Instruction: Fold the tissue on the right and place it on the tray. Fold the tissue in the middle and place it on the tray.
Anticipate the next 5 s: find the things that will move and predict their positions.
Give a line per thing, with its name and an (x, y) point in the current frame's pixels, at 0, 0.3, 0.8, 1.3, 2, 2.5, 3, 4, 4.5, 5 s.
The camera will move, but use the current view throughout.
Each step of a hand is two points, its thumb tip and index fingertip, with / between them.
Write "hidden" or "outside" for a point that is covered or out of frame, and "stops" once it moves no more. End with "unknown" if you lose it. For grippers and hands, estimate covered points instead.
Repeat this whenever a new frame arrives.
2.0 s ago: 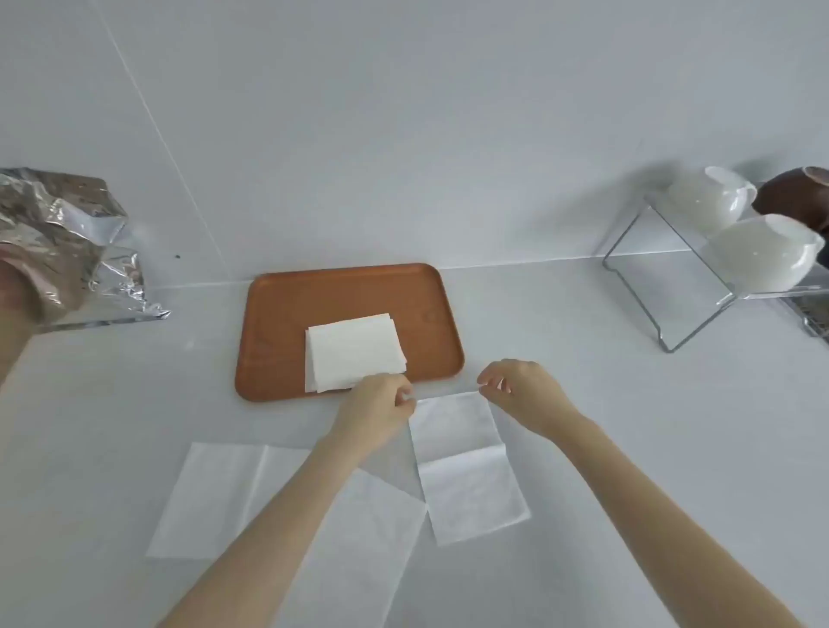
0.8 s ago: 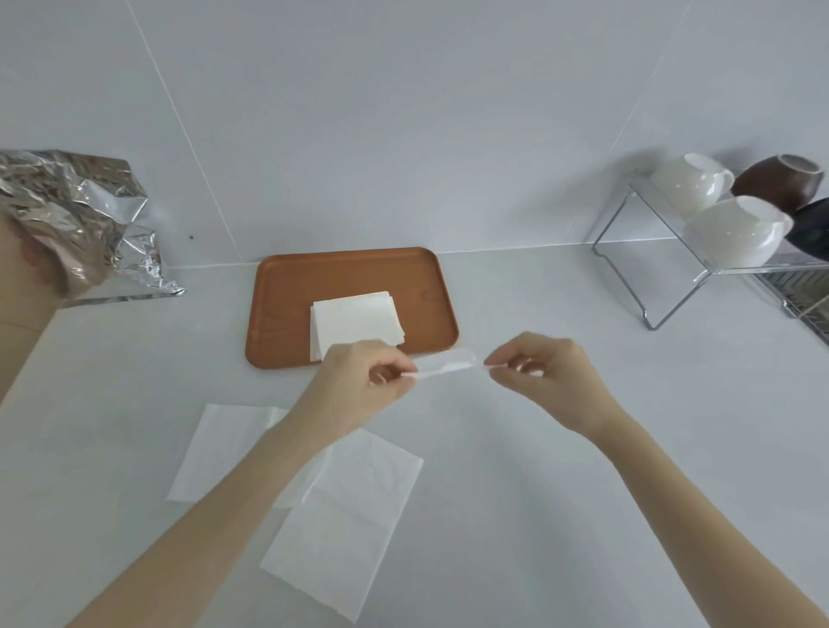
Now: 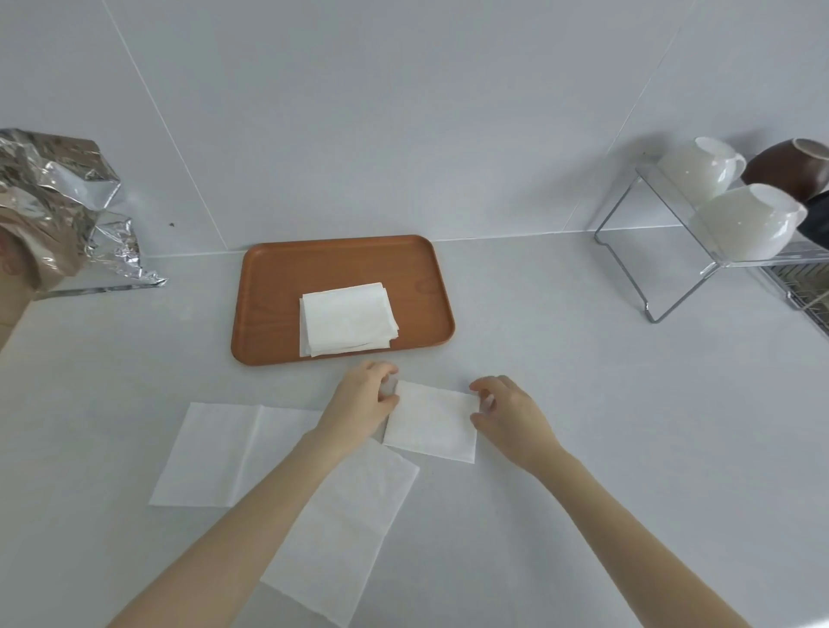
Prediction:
white paper tissue: (433, 421) (436, 420) (434, 412) (354, 329) (345, 307) stops
white paper tissue: (345, 524) (345, 524) (345, 524) (345, 524) (345, 524) (344, 525) (377, 437) (393, 453) (396, 460) (389, 453)
left hand: (392, 395)/(396, 374) (407, 438)/(409, 435) (401, 425)/(404, 431) (306, 314)/(311, 312) (312, 290)/(315, 282) (348, 416)/(355, 411) (350, 370)/(351, 372) (351, 418)/(363, 415) (367, 463)/(368, 455) (359, 502)/(355, 514)
right hand: (478, 416)/(472, 390) (460, 461)/(461, 456) (469, 430)/(467, 438) (393, 295)/(389, 304) (384, 283)/(380, 276) (401, 459)/(409, 461) (429, 387)/(424, 386) (431, 420)/(425, 421) (425, 455)/(419, 442) (433, 475)/(438, 484)

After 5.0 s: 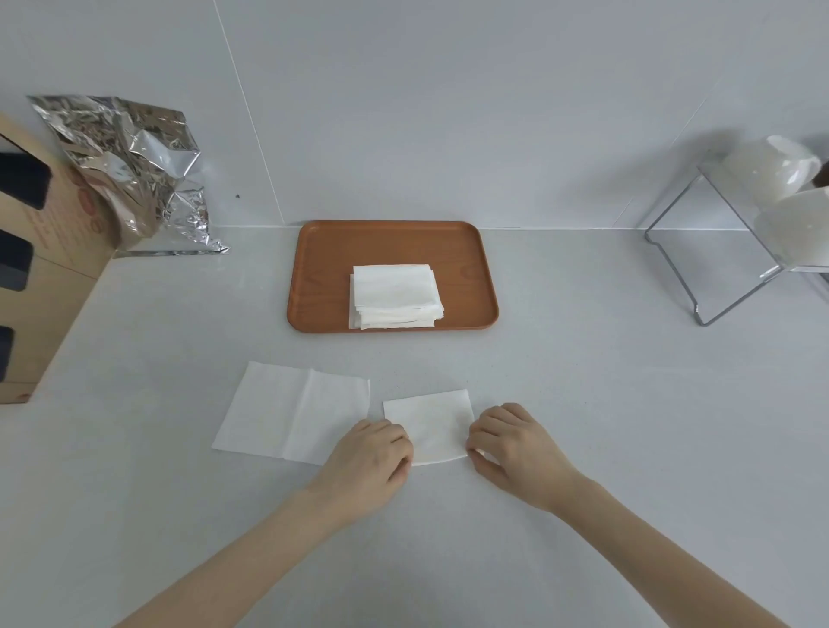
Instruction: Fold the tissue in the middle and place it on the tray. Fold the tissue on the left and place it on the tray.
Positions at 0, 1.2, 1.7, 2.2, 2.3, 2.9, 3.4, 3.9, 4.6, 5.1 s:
white paper tissue: (430, 426) (396, 288) stops
white paper tissue: (297, 413) (297, 413) (297, 413) (292, 415) (300, 421) (351, 413) (384, 362) (383, 388) (386, 381) (386, 382)
left hand: (403, 466)/(398, 477) (362, 258)/(364, 254) (362, 384)/(373, 375) (362, 388)/(371, 385) (361, 386)/(374, 380) (362, 350)/(367, 348) (351, 391)/(354, 389) (350, 398)/(358, 396) (358, 374)/(359, 361) (350, 411)/(348, 416)
right hand: (473, 449)/(477, 459) (424, 258)/(422, 255) (361, 423)/(359, 426) (354, 449)/(353, 460) (363, 442)/(357, 445) (412, 373)/(409, 351) (438, 386)/(433, 385) (436, 394)/(429, 393) (430, 371)/(425, 359) (437, 407)/(435, 418)

